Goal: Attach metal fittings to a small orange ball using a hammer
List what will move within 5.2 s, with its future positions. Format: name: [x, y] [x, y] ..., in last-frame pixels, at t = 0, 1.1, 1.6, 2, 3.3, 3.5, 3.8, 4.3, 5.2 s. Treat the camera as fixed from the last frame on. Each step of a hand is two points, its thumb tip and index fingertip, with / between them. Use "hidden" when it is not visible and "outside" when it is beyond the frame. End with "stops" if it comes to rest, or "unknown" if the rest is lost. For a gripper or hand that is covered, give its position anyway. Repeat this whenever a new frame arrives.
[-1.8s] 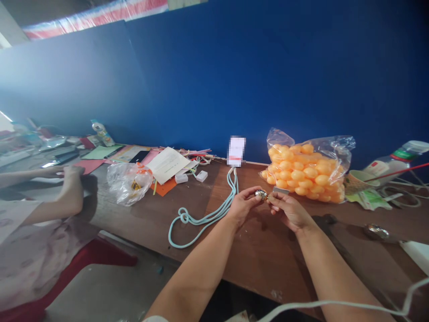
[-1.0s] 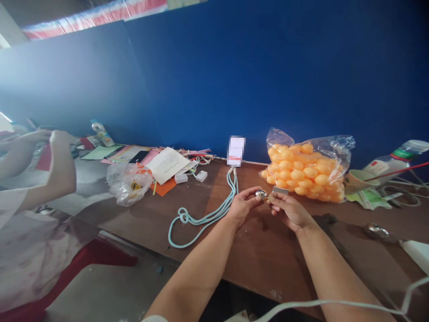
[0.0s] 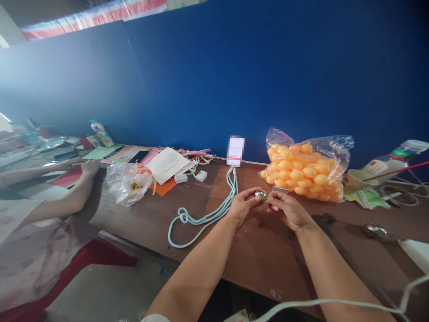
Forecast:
left hand: [262, 198]/[261, 189] [262, 198]/[262, 189] [263, 198]/[262, 190] [263, 199]/[261, 190] [261, 197]/[259, 188] [258, 195]/[257, 186] [255, 194]/[255, 185] stops
right hand: [268, 198]/[270, 199] [269, 199]/[270, 199] [269, 199]/[270, 200] [268, 198]/[270, 200] [264, 196]/[261, 192] [267, 194]/[262, 192] [260, 197]/[260, 190] [259, 197]/[260, 189] [277, 186]/[276, 181]

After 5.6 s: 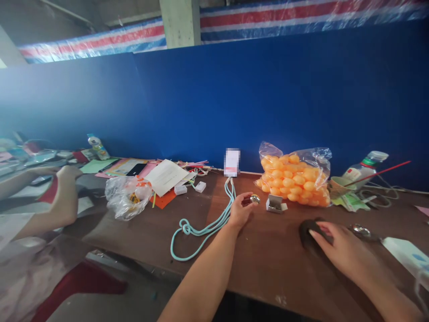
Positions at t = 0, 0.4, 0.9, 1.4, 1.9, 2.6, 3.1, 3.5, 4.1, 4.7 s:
dark claw hammer: [309, 233] [323, 241] [301, 215] [293, 217] [291, 218] [293, 218] [318, 235] [314, 217] stops
left hand: [258, 203]/[252, 193] [255, 199]/[252, 193] [255, 202]/[254, 197] [257, 202]/[256, 199] [258, 202]/[257, 199] [254, 200]/[255, 200] [251, 198]/[252, 200] [254, 200]/[253, 202] [254, 200]/[254, 201] [250, 198]/[251, 199]

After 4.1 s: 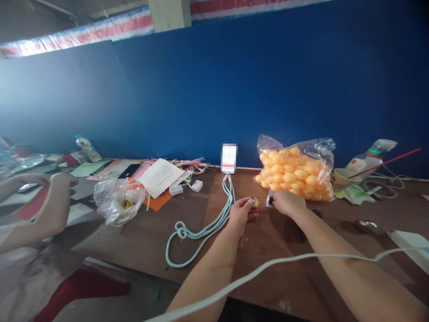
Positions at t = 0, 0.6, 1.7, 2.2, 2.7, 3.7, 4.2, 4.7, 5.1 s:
small orange ball with metal fittings: [254, 202] [253, 199] [254, 200] [255, 201] [250, 198] [242, 194] [243, 196] [247, 196] [249, 197]
small metal nail: hidden [269, 196] [266, 200] [263, 203] [250, 208] [266, 199] [262, 206] [258, 213] [262, 207]
left hand: [253, 198]/[253, 199] [249, 197]/[251, 197] [249, 198]/[253, 198] [251, 199]/[254, 199] [245, 197]/[249, 198] [239, 193]/[241, 193] [240, 194]/[242, 194] [243, 195]/[245, 195] [244, 195]/[246, 197]
right hand: [275, 202]/[275, 203] [272, 195]/[273, 199] [268, 203]/[267, 200] [265, 204]/[265, 205] [254, 211]/[251, 210] [266, 203]/[263, 202] [252, 227]/[251, 227] [258, 213]/[256, 217] [261, 208]/[262, 209]

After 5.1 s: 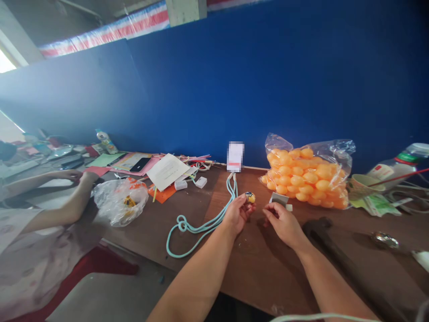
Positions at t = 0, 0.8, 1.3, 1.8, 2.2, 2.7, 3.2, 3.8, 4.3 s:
small orange ball with metal fittings: [251, 198] [256, 202] [261, 204] stops
left hand: [246, 195]/[249, 197] [251, 199]/[255, 199] [256, 202]/[261, 198] [257, 202]/[260, 197] [258, 203]/[261, 197] stops

